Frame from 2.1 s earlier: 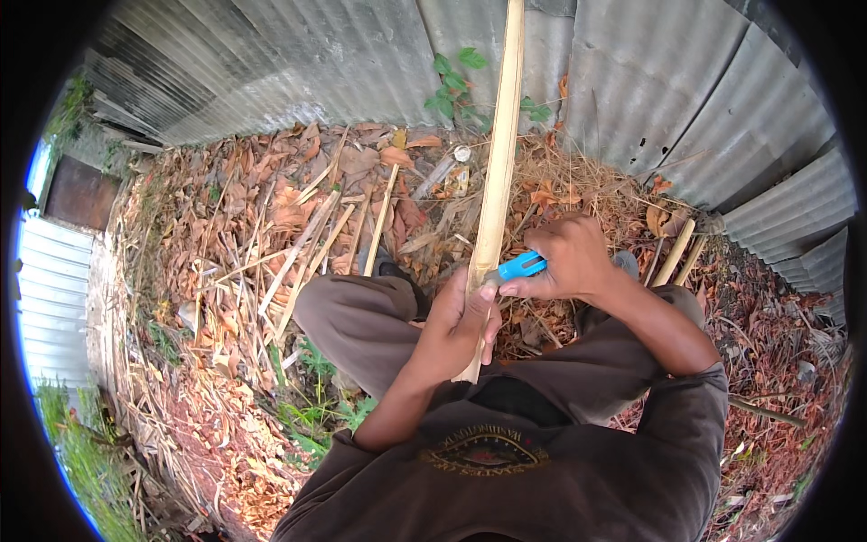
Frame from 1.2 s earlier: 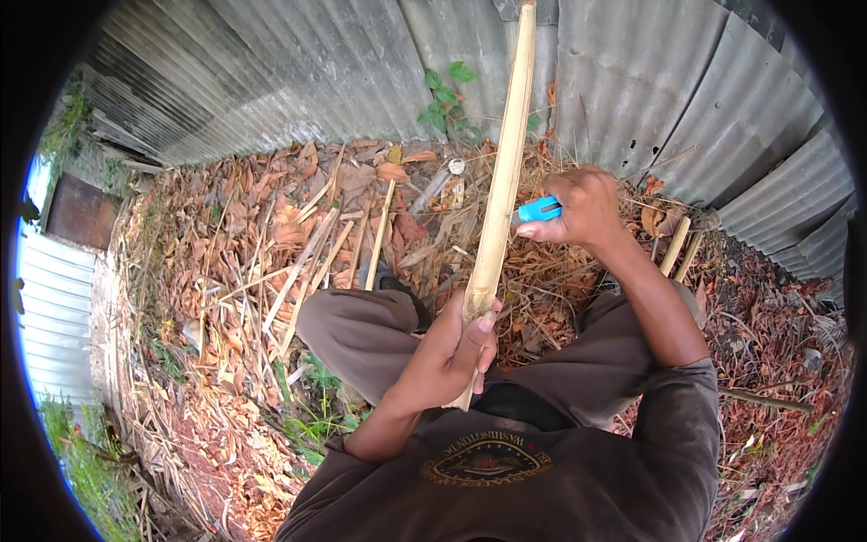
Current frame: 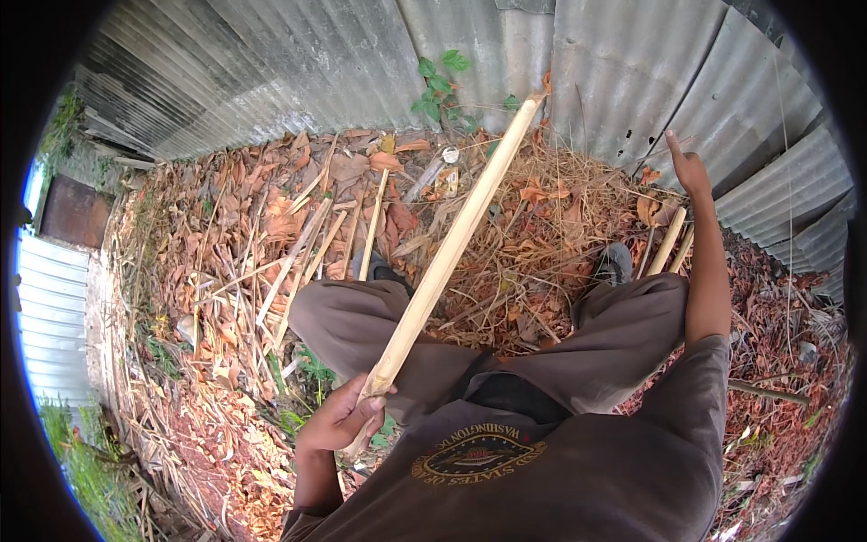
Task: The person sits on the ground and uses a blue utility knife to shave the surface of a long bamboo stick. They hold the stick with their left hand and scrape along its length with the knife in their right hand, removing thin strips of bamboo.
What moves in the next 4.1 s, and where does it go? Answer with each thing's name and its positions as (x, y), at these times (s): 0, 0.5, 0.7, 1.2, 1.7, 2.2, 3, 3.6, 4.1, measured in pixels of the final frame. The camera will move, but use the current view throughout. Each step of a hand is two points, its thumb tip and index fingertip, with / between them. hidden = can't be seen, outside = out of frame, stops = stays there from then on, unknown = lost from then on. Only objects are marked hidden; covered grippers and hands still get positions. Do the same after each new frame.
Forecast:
long split bamboo stick: (442, 266) (488, 181) (484, 165) (507, 174) (527, 206) (545, 270) (485, 175) (498, 187) (532, 222)
blue utility knife: (554, 189) (507, 244) (496, 250) (524, 187) (564, 152) (542, 190) (497, 262) (518, 228) (588, 132)
left hand: (379, 401)/(393, 390) (471, 299)/(471, 279) (478, 294)/(464, 261) (488, 300)/(477, 265) (484, 351)/(472, 311) (443, 415)/(443, 384) (474, 315)/(469, 302) (471, 344)/(473, 321) (469, 393)/(474, 367)
right hand: (668, 133)/(682, 166) (490, 270)/(530, 242) (482, 276)/(518, 250) (502, 203)/(544, 189) (542, 155)/(577, 169) (673, 108)/(682, 145) (479, 288)/(527, 252) (497, 254)/(545, 225) (560, 134)/(595, 151)

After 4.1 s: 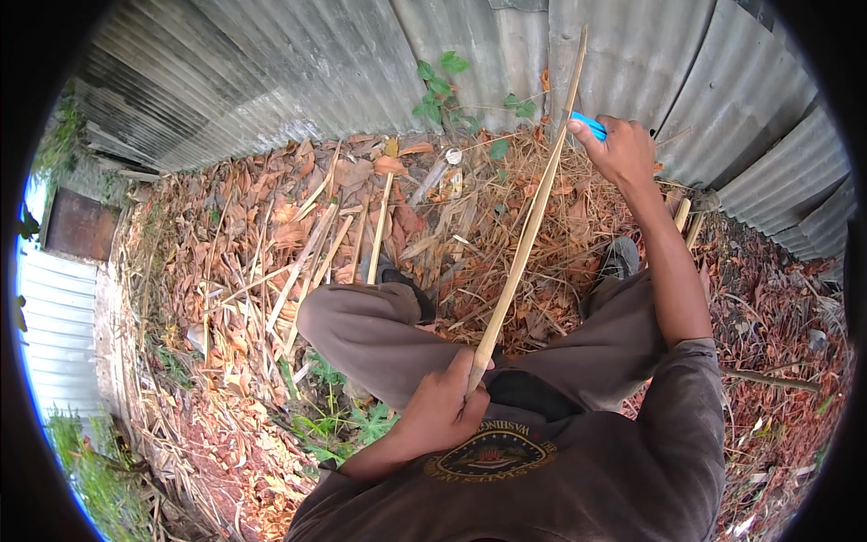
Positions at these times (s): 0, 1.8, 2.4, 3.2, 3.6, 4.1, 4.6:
long split bamboo stick: (536, 217) (499, 160) (515, 177) (507, 172) (506, 208) (547, 231) (452, 214)
blue utility knife: (589, 126) (519, 230) (536, 206) (527, 206) (538, 184) (621, 101) (649, 137)
left hand: (479, 389)/(483, 363) (495, 301)/(502, 287) (488, 326)/(496, 309) (479, 326)/(489, 314) (468, 355)/(480, 342) (468, 398)/(476, 377) (463, 341)/(474, 336)
right hand: (561, 129)/(598, 145) (508, 243)/(549, 223) (518, 226)/(560, 204) (508, 226)/(552, 203) (519, 199)/(562, 189) (608, 94)/(636, 119) (626, 127)/(647, 161)

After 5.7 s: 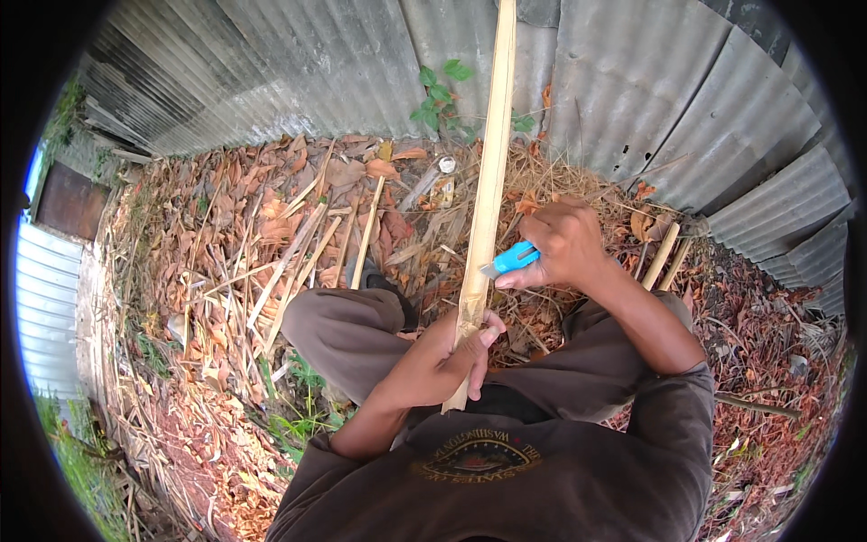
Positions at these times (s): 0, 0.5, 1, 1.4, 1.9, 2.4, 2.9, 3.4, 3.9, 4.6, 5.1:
long split bamboo stick: (488, 203) (496, 207) (506, 202) (503, 231) (502, 209) (503, 213) (526, 233) (524, 278) (517, 293) (458, 198) (485, 199)
blue utility knife: (515, 259) (519, 259) (538, 221) (538, 227) (534, 232) (528, 239) (585, 143) (650, 132) (616, 155) (536, 208) (518, 242)
left hand: (491, 328)/(499, 329) (488, 357)/(499, 354) (494, 351)/(504, 344) (476, 364)/(499, 367) (474, 326)/(482, 345) (477, 339)/(484, 360) (475, 378)/(475, 400) (424, 414)/(421, 428) (383, 439)/(386, 453) (456, 319)/(462, 335) (476, 312)/(485, 338)
right hand: (497, 284)/(538, 239) (503, 275)/(546, 248) (517, 238)/(561, 207) (521, 244)/(557, 231) (506, 270)/(549, 242) (506, 265)/(546, 228) (562, 146)/(589, 156) (638, 125)/(657, 142) (662, 140)/(676, 164) (516, 222)/(545, 216) (496, 260)/(537, 234)

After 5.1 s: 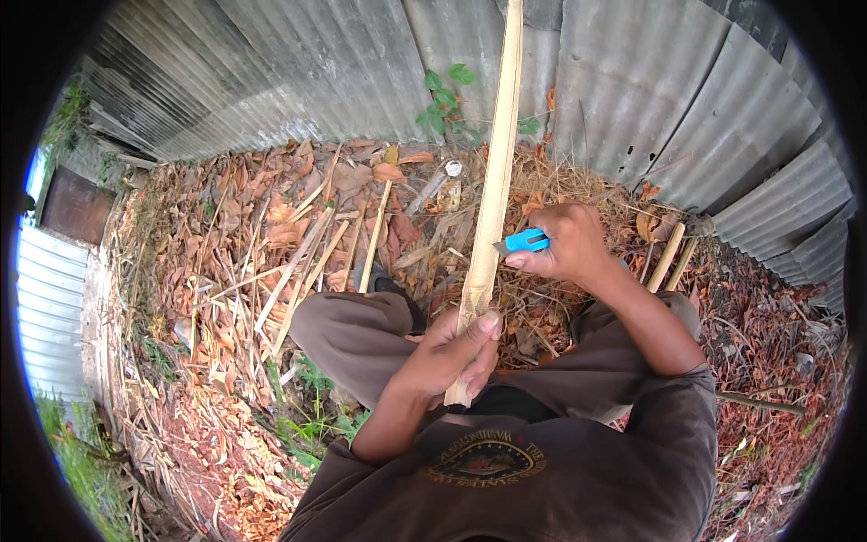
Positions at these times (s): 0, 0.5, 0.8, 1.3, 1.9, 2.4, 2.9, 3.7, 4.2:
long split bamboo stick: (493, 201) (488, 211) (528, 239) (534, 279) (488, 214) (516, 225) (512, 233) (522, 243) (511, 228)
blue utility knife: (526, 243) (525, 218) (581, 154) (650, 125) (622, 165) (529, 271) (540, 235) (560, 198) (534, 257)
left hand: (486, 312)/(494, 337) (478, 331)/(486, 356) (490, 373)/(493, 394) (444, 419)/(442, 439) (465, 317)/(473, 320) (516, 320)/(501, 309) (515, 343)/(498, 323) (518, 375)/(503, 354) (512, 359)/(497, 337)
right hand: (505, 261)/(544, 235) (503, 234)/(542, 219) (556, 158)/(586, 165) (649, 111)/(665, 133) (609, 163)/(626, 187) (513, 292)/(545, 270) (516, 259)/(554, 243) (541, 206)/(571, 211) (513, 279)/(546, 250)

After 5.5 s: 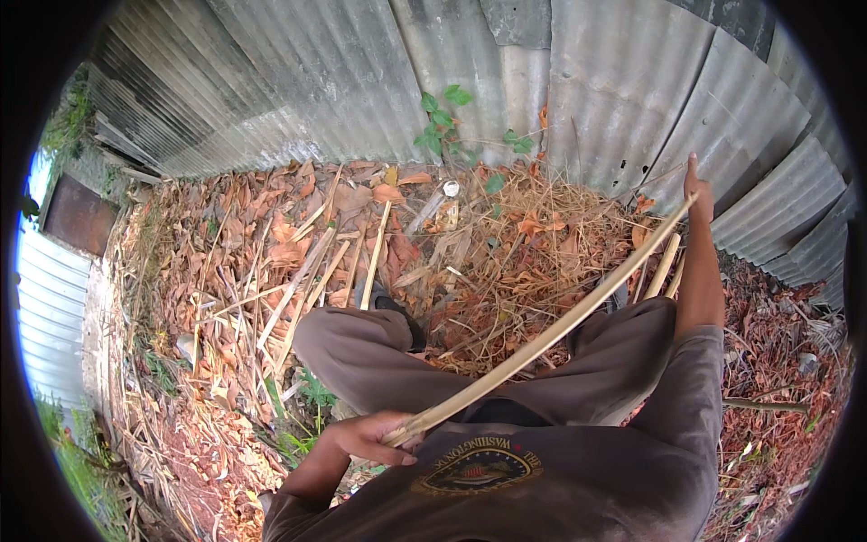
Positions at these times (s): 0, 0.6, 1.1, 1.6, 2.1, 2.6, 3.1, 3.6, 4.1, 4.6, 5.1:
long split bamboo stick: (558, 331) (462, 221) (490, 206) (501, 220) (508, 220) (503, 218) (498, 228) (541, 290) (398, 297) (509, 197) (504, 199)
blue utility knife: hidden (575, 197) (498, 286) (504, 287) (518, 256) (508, 290) (515, 258) (638, 154) (584, 203) (500, 276) (507, 278)
left hand: (404, 470)/(404, 455) (467, 324)/(462, 320) (490, 319)/(489, 309) (489, 342)/(497, 330) (490, 350)/(495, 329) (480, 349)/(469, 319) (478, 362)/(472, 337) (457, 417)/(471, 391) (358, 423)/(367, 404) (489, 310)/(490, 301) (486, 321)/(484, 302)
right hand: (671, 160)/(684, 187) (561, 194)/(585, 213) (488, 307)/(526, 280) (494, 297)/(531, 268) (506, 272)/(543, 251) (495, 315)/(531, 281) (500, 268)/(537, 253) (620, 146)/(641, 166) (656, 179)/(674, 203) (487, 293)/(529, 275) (491, 293)/(533, 274)

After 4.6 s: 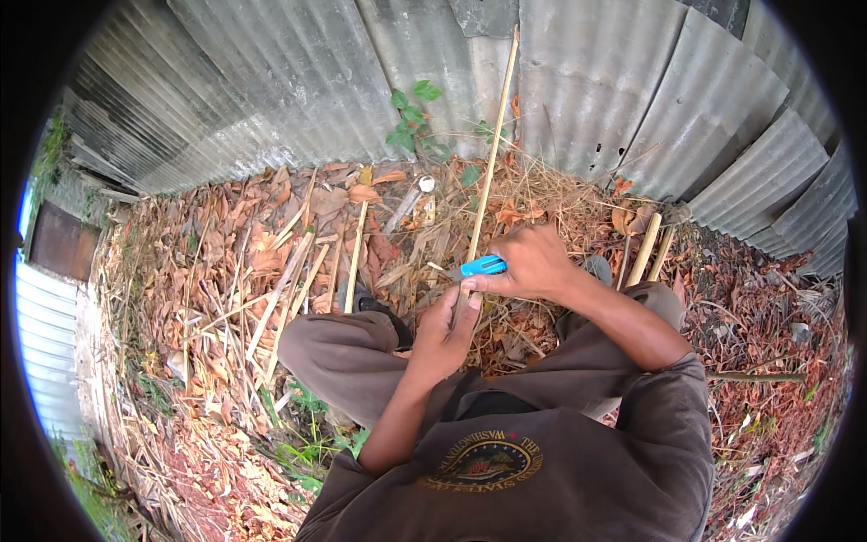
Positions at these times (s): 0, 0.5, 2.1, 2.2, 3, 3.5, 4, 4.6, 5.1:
long split bamboo stick: (486, 186) (481, 188) (525, 281) (514, 288) (464, 190) (470, 198) (465, 201) (519, 248) (474, 229)
blue utility knife: (482, 267) (490, 268) (626, 135) (635, 139) (491, 265) (501, 252) (494, 254) (581, 124) (496, 278)
left hand: (473, 302)/(474, 292) (471, 314)/(467, 294) (453, 424)/(455, 394) (422, 435)/(431, 406) (469, 304)/(484, 302) (471, 310)/(484, 314) (463, 315)/(477, 322) (476, 391)/(493, 394) (448, 328)/(467, 337)
right hand: (470, 285)/(512, 264) (474, 285)/(517, 263) (599, 125)/(618, 152) (621, 119)/(639, 147) (477, 287)/(508, 259) (483, 280)/(523, 245) (476, 271)/(514, 243) (558, 122)/(585, 147) (478, 308)/(513, 275)

